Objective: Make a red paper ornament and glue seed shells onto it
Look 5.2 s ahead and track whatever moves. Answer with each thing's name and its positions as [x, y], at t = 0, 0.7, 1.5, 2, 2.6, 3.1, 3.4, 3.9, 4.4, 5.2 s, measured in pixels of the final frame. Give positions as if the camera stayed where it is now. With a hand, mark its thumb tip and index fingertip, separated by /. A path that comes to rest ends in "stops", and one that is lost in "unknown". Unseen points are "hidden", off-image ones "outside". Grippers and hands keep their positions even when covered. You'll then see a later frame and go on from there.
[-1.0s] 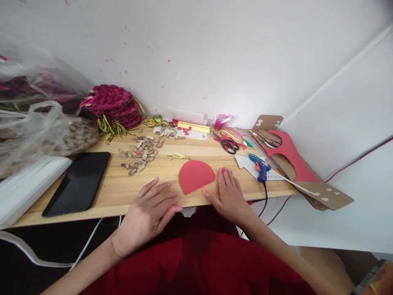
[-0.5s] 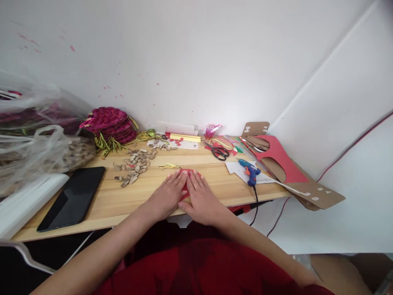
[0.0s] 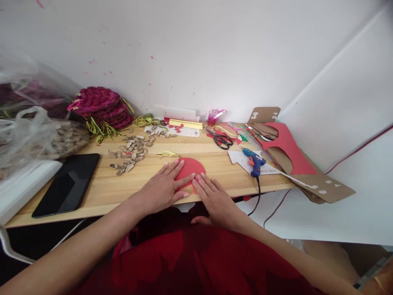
red paper ornament with white and orange back: [189, 174] [185, 173] [187, 165] [163, 121] [167, 124] [175, 127] [169, 126] [167, 124] [156, 117] [159, 118]
black-handled scissors: [220, 140] [220, 140] [220, 140] [218, 132] [213, 118] [208, 124] [204, 126] [203, 125] [190, 138] [191, 138]
left hand: [186, 192]/[193, 174] [178, 186]/[181, 172] [181, 158]/[190, 148] [166, 123]/[167, 119] [170, 127]/[170, 124] [173, 128]/[171, 125] [174, 131]/[170, 126] [171, 129]/[167, 124] [163, 120]/[157, 115] [165, 121]/[159, 117]
right hand: [189, 224]/[192, 181] [189, 175]/[197, 158] [200, 141]/[192, 142] unknown

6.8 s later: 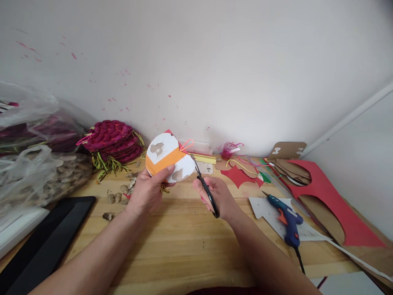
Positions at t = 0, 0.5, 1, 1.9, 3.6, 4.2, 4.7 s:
red paper ornament with white and orange back: [170, 160] [170, 159] [173, 160] [188, 169] [163, 157] [166, 160] [165, 160]
black-handled scissors: [204, 186] [204, 185] [210, 177] [197, 181] [197, 188] stops
left hand: [175, 166]/[169, 158] [175, 166]/[169, 157] [178, 168]/[173, 160] [191, 183]/[190, 180] [163, 159]/[158, 161] [165, 162]/[161, 164] [164, 161]/[160, 164]
right hand: [191, 183]/[205, 194] [189, 185]/[207, 194] [195, 177]/[204, 186] [192, 188]/[197, 193] [184, 190]/[195, 202] stops

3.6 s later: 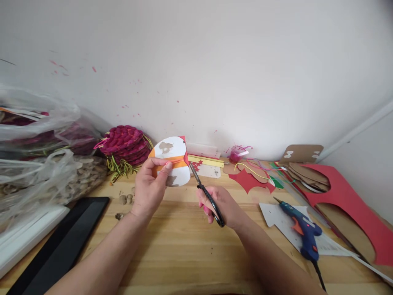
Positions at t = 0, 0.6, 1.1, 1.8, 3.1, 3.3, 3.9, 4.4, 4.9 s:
red paper ornament with white and orange back: [171, 161] [174, 164] [173, 163] [173, 164] [175, 165] [175, 166] stops

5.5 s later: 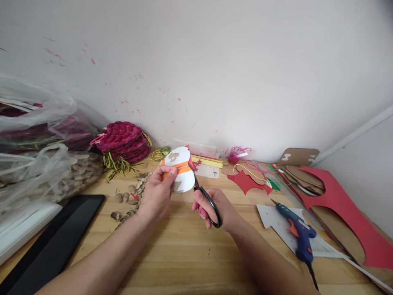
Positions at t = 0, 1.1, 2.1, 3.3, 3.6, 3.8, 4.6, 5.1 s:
red paper ornament with white and orange back: [179, 168] [173, 177] [168, 193] [166, 192] [167, 189] [168, 183] [188, 181] [187, 178]
black-handled scissors: [202, 194] hidden [205, 216] [202, 215] [201, 211] [202, 208] [212, 181] [228, 172]
left hand: [181, 168]/[173, 171] [176, 178]/[171, 155] [171, 189]/[178, 171] [170, 189]/[180, 173] [170, 186]/[178, 169] [171, 179]/[175, 163] [191, 180]/[178, 162] [191, 178]/[180, 164]

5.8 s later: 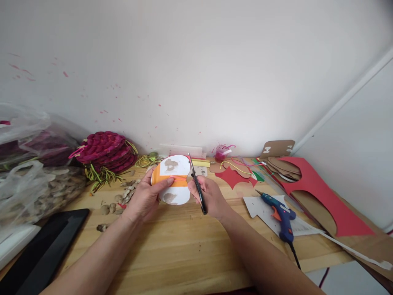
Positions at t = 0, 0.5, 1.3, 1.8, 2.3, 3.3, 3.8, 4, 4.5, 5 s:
red paper ornament with white and orange back: [172, 179] [172, 179] [168, 177] [165, 175] [168, 178] [162, 176] [165, 177] [163, 177] [159, 174] [164, 181]
left hand: [175, 179]/[167, 164] [177, 180]/[168, 166] [170, 175]/[163, 162] [167, 173]/[160, 162] [170, 176]/[164, 162] [164, 173]/[157, 162] [167, 175]/[160, 163] [166, 174]/[158, 164] [160, 171]/[150, 159] [166, 180]/[160, 164]
right hand: [185, 185]/[195, 191] [186, 185]/[198, 193] [186, 185]/[195, 194] [184, 187]/[198, 194] [186, 185]/[198, 195] [183, 189]/[198, 196] [184, 187]/[198, 196] [184, 188]/[197, 196] [184, 191]/[198, 196] [186, 189]/[196, 200]

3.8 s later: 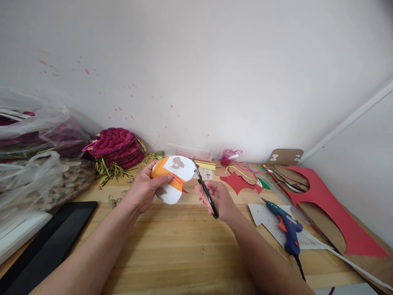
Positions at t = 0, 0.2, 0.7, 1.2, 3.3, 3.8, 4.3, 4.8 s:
red paper ornament with white and orange back: [173, 177] [171, 177] [167, 173] [172, 181] [175, 176] [192, 176] [193, 173] [196, 172]
black-handled scissors: [204, 188] [204, 186] [203, 187] [204, 190] hidden [221, 175] [226, 173] [227, 172]
left hand: [175, 175]/[168, 163] [174, 174]/[167, 163] [169, 170]/[160, 158] [174, 179]/[168, 163] [175, 180]/[170, 170] [174, 180]/[182, 169] [166, 162]/[171, 164] [183, 184]/[181, 174]

